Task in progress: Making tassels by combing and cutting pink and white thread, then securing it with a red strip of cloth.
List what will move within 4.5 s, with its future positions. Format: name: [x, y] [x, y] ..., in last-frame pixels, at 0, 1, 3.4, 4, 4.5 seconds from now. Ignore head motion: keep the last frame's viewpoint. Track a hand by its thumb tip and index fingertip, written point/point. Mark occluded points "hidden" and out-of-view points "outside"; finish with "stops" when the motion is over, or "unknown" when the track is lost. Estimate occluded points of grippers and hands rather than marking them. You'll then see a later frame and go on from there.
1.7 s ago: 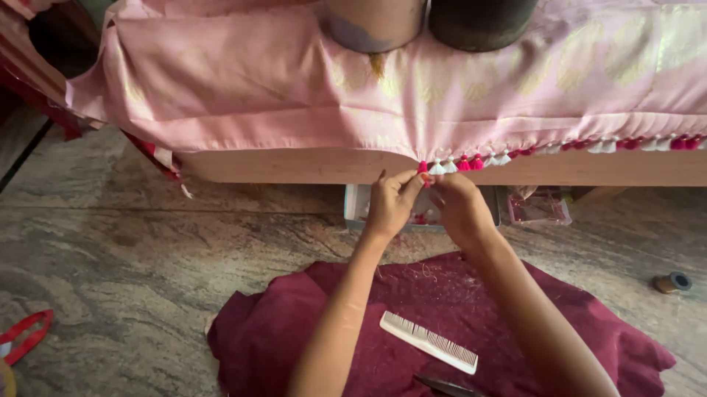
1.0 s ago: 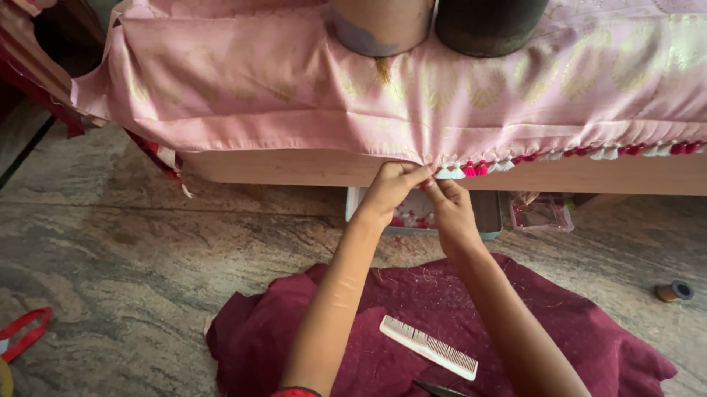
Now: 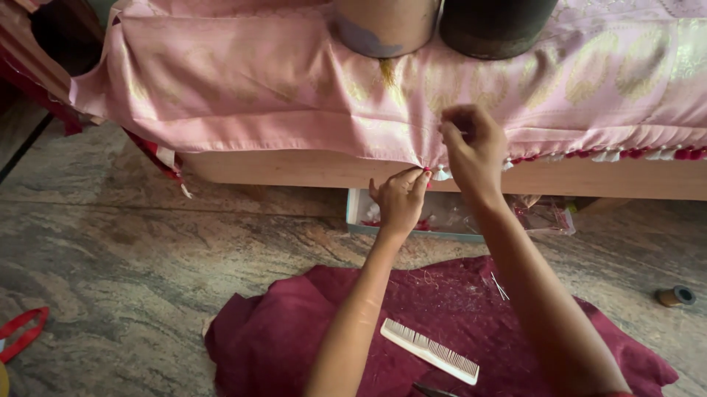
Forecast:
left hand: [428, 172]/[429, 179] [428, 172]/[429, 175] [418, 170]/[418, 170] stops
right hand: [448, 124]/[447, 115] [410, 111]/[407, 106] outside outside unknown

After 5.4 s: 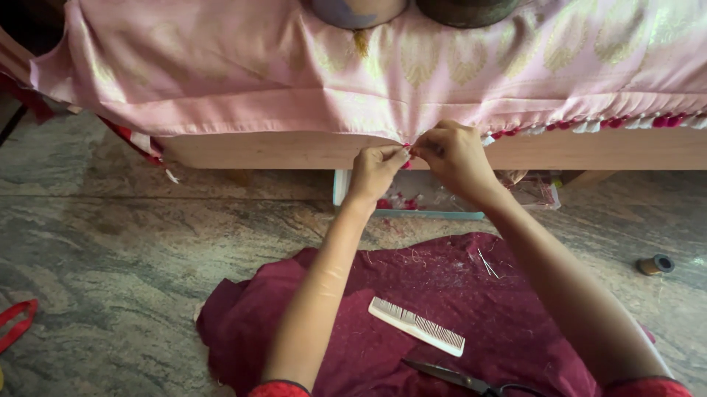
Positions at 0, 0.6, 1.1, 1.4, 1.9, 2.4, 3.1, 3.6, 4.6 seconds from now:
right hand: [419, 151]/[420, 147] [374, 140]/[379, 139] [411, 149]/[405, 149] [417, 161]/[411, 150] [426, 160]/[421, 152] [427, 151]/[417, 146] [421, 155]/[416, 147] [427, 161]/[423, 151] [417, 149]/[410, 142]

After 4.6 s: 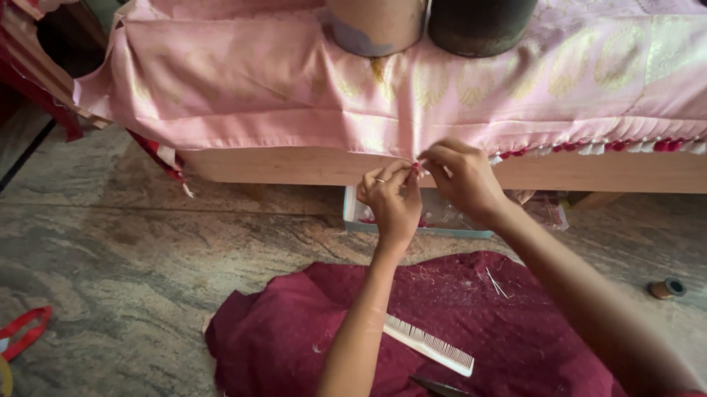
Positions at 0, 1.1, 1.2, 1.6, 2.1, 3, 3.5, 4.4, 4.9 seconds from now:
dark pink thread tassel: [415, 168] [415, 166] [418, 167] [418, 171] [425, 168] [432, 168] stops
left hand: [417, 173]/[417, 170] [416, 172]/[419, 173] [418, 173]/[418, 173] [437, 171]/[421, 173] [423, 166]/[422, 173] [433, 166]/[435, 155] [432, 158]/[433, 156] [419, 153]/[420, 156] [436, 161]/[436, 161]
right hand: [424, 166]/[418, 159] [436, 182]/[430, 172] [440, 181]/[433, 172] [436, 178]/[427, 171] [441, 168]/[438, 165] [439, 156]/[436, 156] [444, 160]/[443, 158] [442, 168]/[444, 164] [442, 168]/[443, 165]

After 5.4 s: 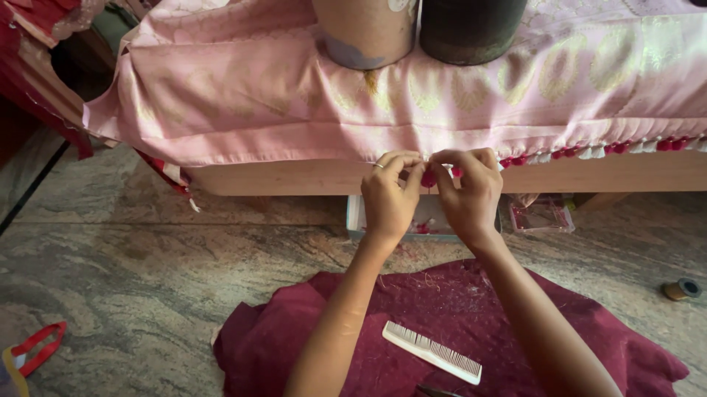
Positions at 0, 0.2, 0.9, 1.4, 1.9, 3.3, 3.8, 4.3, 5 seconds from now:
dark pink thread tassel: [429, 176] [429, 176] [431, 174] [431, 183] [431, 188] [411, 180] stops
left hand: [422, 164]/[420, 160] [430, 167]/[421, 164] [416, 158]/[414, 161] [432, 154]/[439, 176] [422, 166]/[430, 182] [397, 177]/[399, 176] [393, 175]/[382, 167] [397, 176]/[397, 170] [401, 173]/[399, 172]
right hand: [437, 164]/[439, 153] [439, 164]/[435, 157] [450, 169]/[452, 166] [451, 159]/[451, 160] [444, 170]/[447, 168] unknown

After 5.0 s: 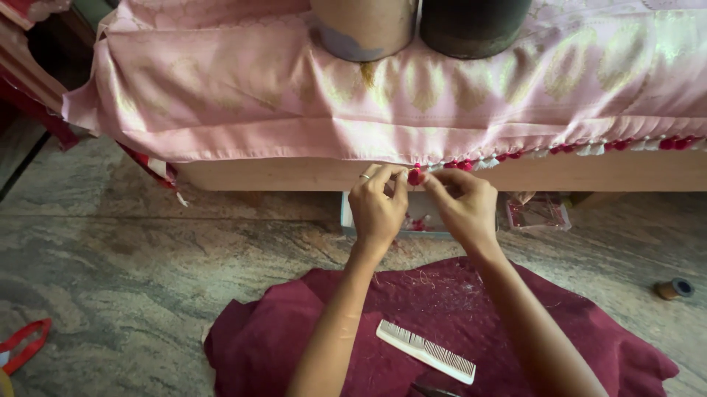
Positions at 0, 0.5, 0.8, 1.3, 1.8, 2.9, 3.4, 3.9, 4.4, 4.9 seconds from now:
large black-handled scissors: [439, 393] [439, 393] [439, 393] [439, 393] [439, 393] [439, 393] [439, 393] [439, 393] [439, 393] outside
dark pink thread tassel: [415, 176] [417, 178] [426, 179] [429, 189] [428, 190] [416, 180] [406, 175] [407, 175] [411, 176] [404, 175]
left hand: [404, 171]/[402, 170] [402, 173]/[401, 172] [414, 177]/[412, 181] [428, 161]/[432, 183] [435, 168]/[433, 180] [404, 184]/[408, 182] [400, 171]/[398, 174] [399, 168]/[396, 170] [402, 179]/[403, 178] [388, 176]/[392, 177]
right hand: [429, 178]/[430, 175] [431, 182]/[430, 179] [447, 168]/[447, 167] [451, 164]/[446, 165] [441, 170]/[442, 168] [425, 192]/[426, 189] [443, 192]/[443, 193] [422, 175]/[423, 169] [422, 246]/[423, 245] outside

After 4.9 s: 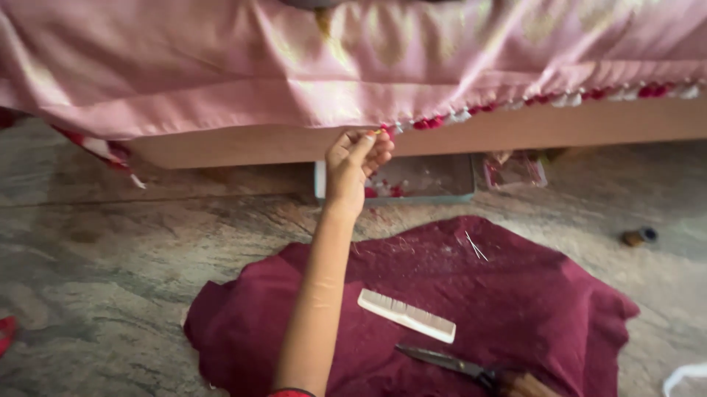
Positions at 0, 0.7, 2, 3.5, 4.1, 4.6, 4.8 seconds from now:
large black-handled scissors: [471, 369] [469, 226] [464, 227] [496, 156] [484, 146] stops
left hand: [369, 134]/[373, 135] [365, 135]/[369, 135] [374, 132]/[365, 127] [385, 166]/[389, 166] stops
right hand: [517, 391]/[506, 380] [482, 267]/[483, 263] [480, 256]/[482, 265] [545, 189]/[553, 163] [550, 169]/[539, 151] [557, 172]/[542, 151] [557, 166]/[542, 146]

